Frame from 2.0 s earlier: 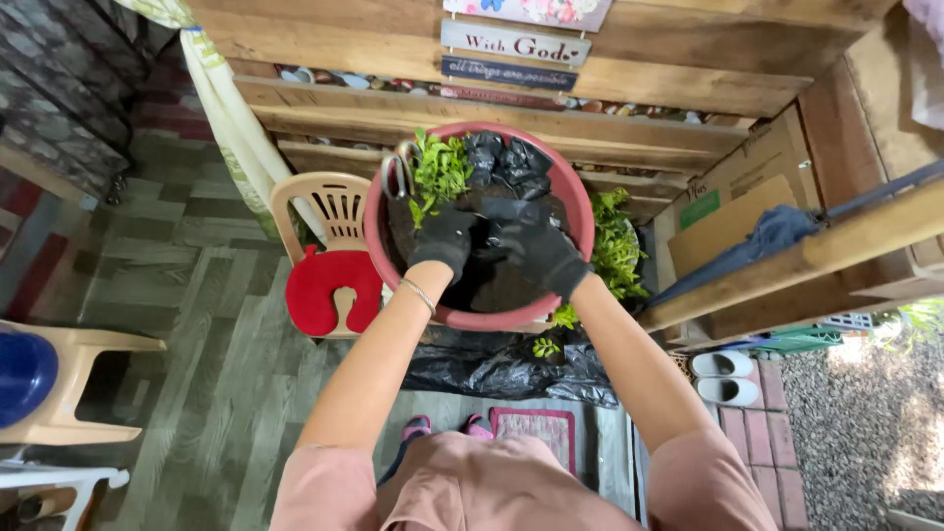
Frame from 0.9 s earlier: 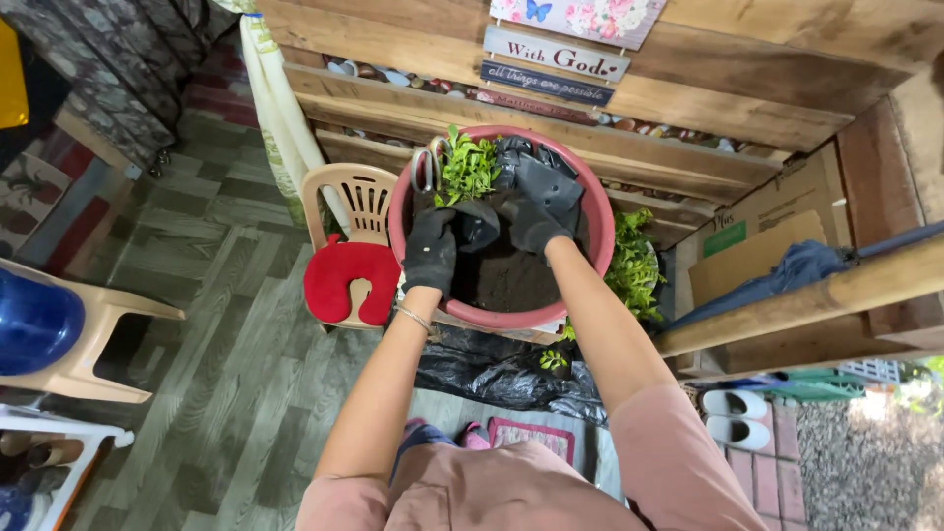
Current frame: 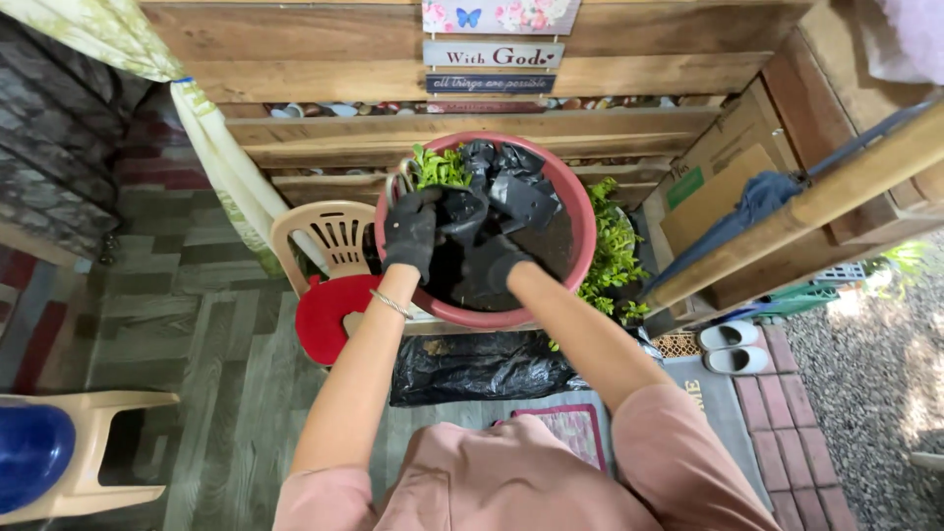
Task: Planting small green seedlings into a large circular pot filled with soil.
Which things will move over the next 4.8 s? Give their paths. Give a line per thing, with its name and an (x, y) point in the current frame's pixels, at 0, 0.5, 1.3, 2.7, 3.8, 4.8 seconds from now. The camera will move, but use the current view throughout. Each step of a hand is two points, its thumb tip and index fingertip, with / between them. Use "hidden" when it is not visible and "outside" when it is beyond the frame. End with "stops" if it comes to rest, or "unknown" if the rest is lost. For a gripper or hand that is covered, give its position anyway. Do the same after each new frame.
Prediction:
open black plastic seedling bag: (462, 214) (489, 255) (486, 252) (489, 244) (488, 254) (499, 248)
left hand: (429, 206)/(439, 194) (477, 250)/(478, 233) (466, 240)/(466, 227) (472, 228)/(469, 225) (468, 247)/(476, 231) (482, 253)/(483, 227)
right hand: (473, 282)/(479, 274) (520, 252)/(516, 242) (501, 245)/(499, 244) (503, 255)/(504, 255) (518, 282)/(513, 270) (511, 267)/(503, 238)

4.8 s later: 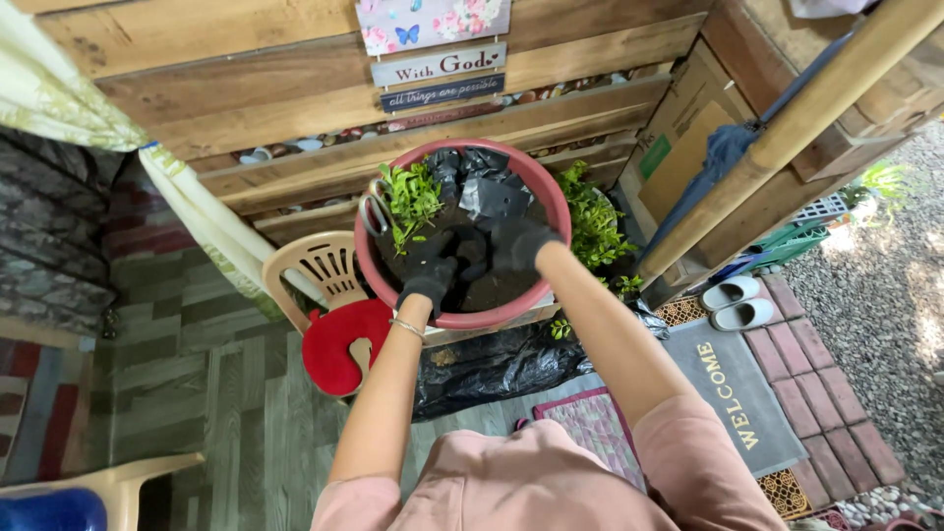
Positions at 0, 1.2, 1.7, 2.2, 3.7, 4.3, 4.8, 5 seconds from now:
open black plastic seedling bag: (469, 251) (456, 259) (470, 250) (469, 258) (452, 259) (422, 243) stops
left hand: (453, 259)/(450, 234) (456, 256)/(459, 243) (453, 258)/(456, 232) (455, 264)/(458, 237) (452, 246)/(440, 225) (393, 227)/(389, 216) (385, 241)/(381, 235) (391, 240)/(393, 239)
right hand: (480, 267)/(468, 240) (474, 270)/(467, 260) (501, 257)/(503, 237) (508, 286)/(508, 275) (478, 276)/(472, 271) (437, 305)/(431, 301) (498, 283)/(484, 283) (484, 249)/(475, 247)

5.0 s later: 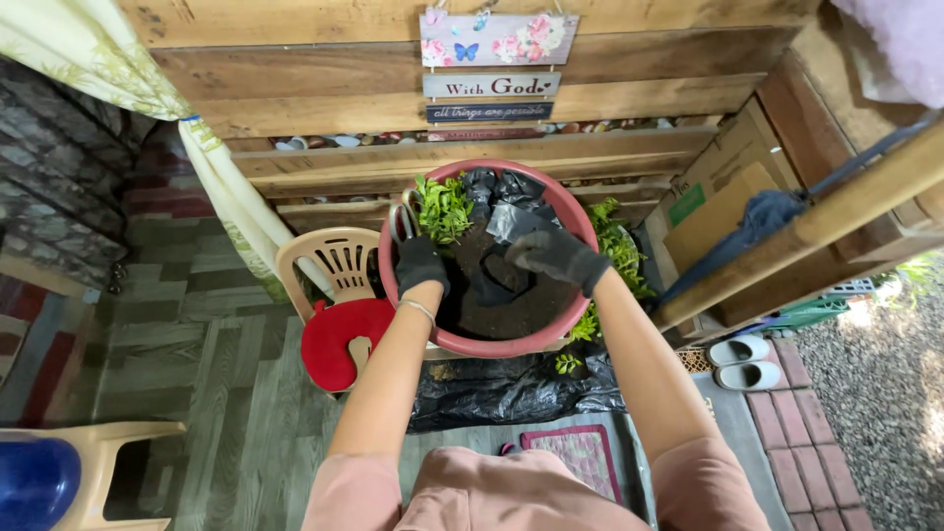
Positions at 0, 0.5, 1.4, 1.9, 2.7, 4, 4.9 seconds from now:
open black plastic seedling bag: (500, 274) (500, 274) (500, 274) (500, 274) (482, 310) (474, 301) (477, 311)
flat black plastic seedling bag: (512, 223) (517, 225) (523, 250) stops
left hand: (426, 245)/(426, 244) (431, 239)/(431, 237) (443, 305)/(445, 295) (466, 289)/(466, 283) (458, 264)/(462, 252) (464, 265)/(458, 265) (465, 272)/(456, 267)
right hand: (519, 268)/(509, 265) (470, 254)/(470, 250) (479, 310)/(458, 288) (528, 301)/(506, 281) (501, 288)/(494, 283) (495, 265)/(496, 255) (481, 268)/(488, 252)

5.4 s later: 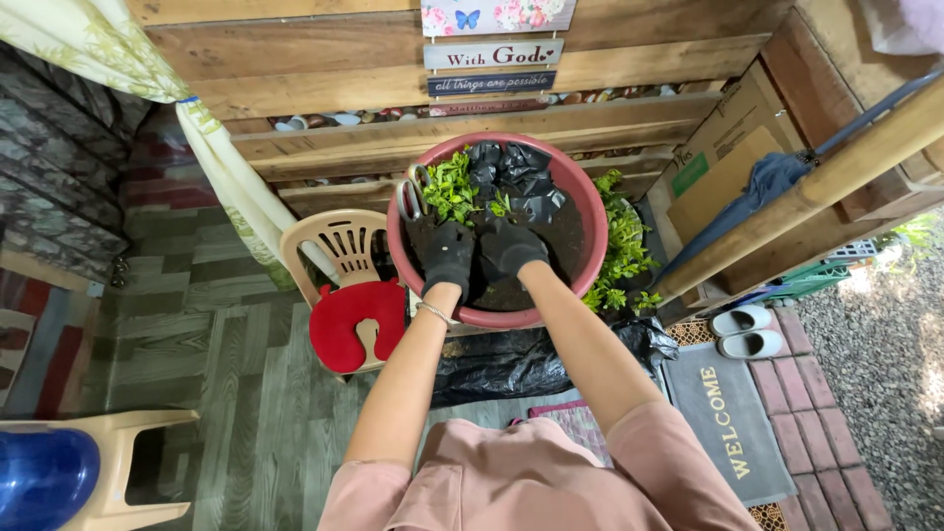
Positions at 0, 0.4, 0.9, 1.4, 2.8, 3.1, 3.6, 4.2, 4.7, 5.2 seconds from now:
left hand: (470, 233)/(467, 234) (486, 243)/(466, 229) (468, 241)/(463, 239) (465, 227)/(462, 233) (477, 249)/(467, 243) (463, 251)/(458, 240) (469, 240)/(469, 234) (462, 239)/(462, 231) (466, 238)/(464, 242) (479, 249)/(471, 241)
right hand: (484, 238)/(489, 233) (514, 290)/(527, 268) (520, 285)/(521, 278) (483, 237)/(494, 222) (489, 240)/(484, 230) (485, 245)/(489, 228) (486, 250)/(491, 235) (477, 245)/(484, 238) (513, 297)/(517, 274) (531, 302)/(517, 288)

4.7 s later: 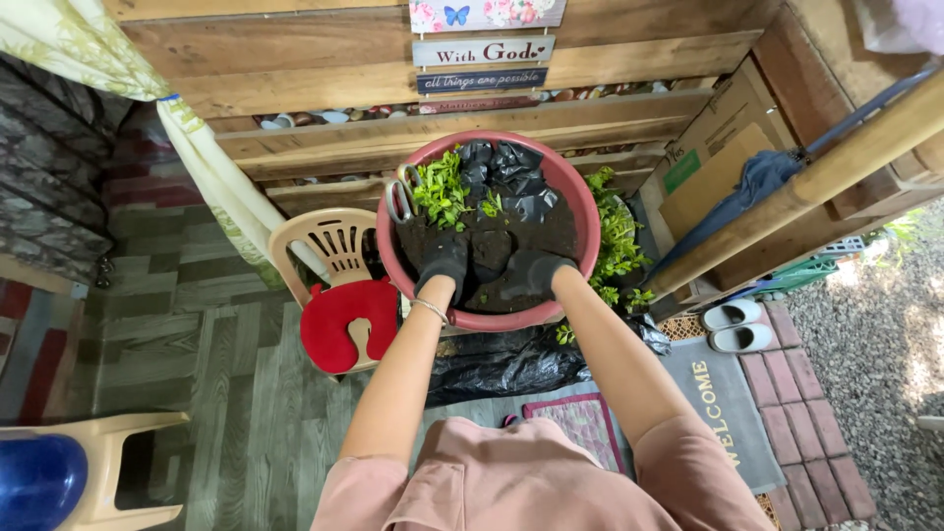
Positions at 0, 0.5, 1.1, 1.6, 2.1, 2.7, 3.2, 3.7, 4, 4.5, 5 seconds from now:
left hand: (460, 235)/(458, 239) (473, 247)/(465, 238) (460, 229)/(457, 233) (494, 246)/(470, 226) (470, 232)/(464, 232) (456, 237)/(456, 227) (474, 233)/(470, 223) (475, 239)/(467, 237) (462, 258)/(455, 241) (467, 244)/(456, 236) (474, 223)/(466, 212)
right hand: (508, 294)/(512, 271) (526, 299)/(512, 285) (518, 232)/(519, 229) (511, 300)/(505, 297) (491, 240)/(486, 229) (483, 253)/(480, 243) (513, 250)/(519, 236) (491, 249)/(487, 235) (500, 246)/(505, 233) (507, 253)/(508, 237) (511, 252)/(509, 240)

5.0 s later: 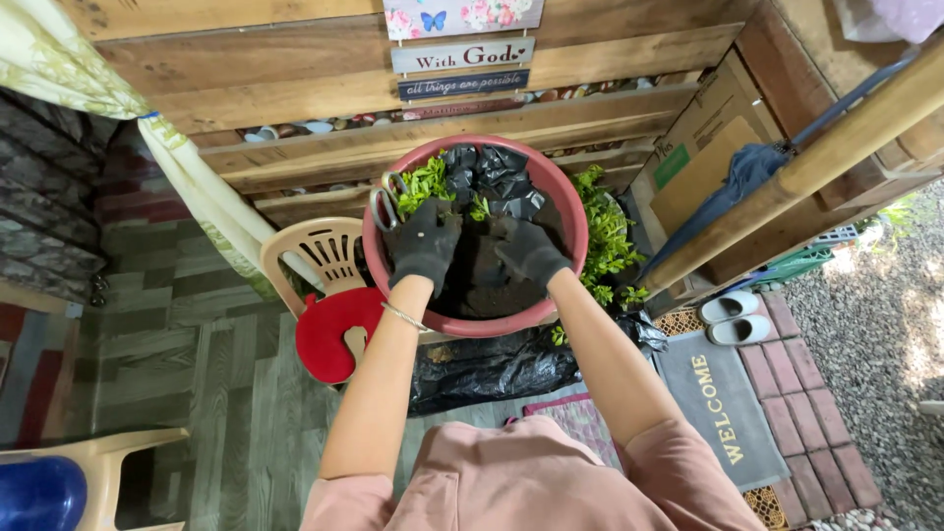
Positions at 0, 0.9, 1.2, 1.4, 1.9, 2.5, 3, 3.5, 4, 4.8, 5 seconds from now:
leafy green seedling cutting: hidden hidden hidden hidden (427, 228) (427, 228) (407, 243) (404, 225) (388, 228) (457, 217) (459, 217)
left hand: (457, 220)/(450, 210) (458, 237)/(442, 241) (449, 247)/(440, 244) (474, 283)/(448, 229) (463, 270)/(456, 240) (462, 276)/(451, 245) (447, 267)/(445, 257) (432, 239)/(429, 234) (394, 238)/(377, 232) (453, 242)/(456, 236) (456, 243)/(457, 234)
right hand: (495, 247)/(493, 235) (500, 234)/(517, 247) (496, 245)/(510, 247) (511, 228)/(514, 226) (489, 225)/(496, 225) (478, 204)/(480, 204) (466, 218)/(462, 217) (451, 241)/(448, 237) (431, 229)/(430, 226) (474, 219)/(480, 218) (468, 221)/(472, 223)

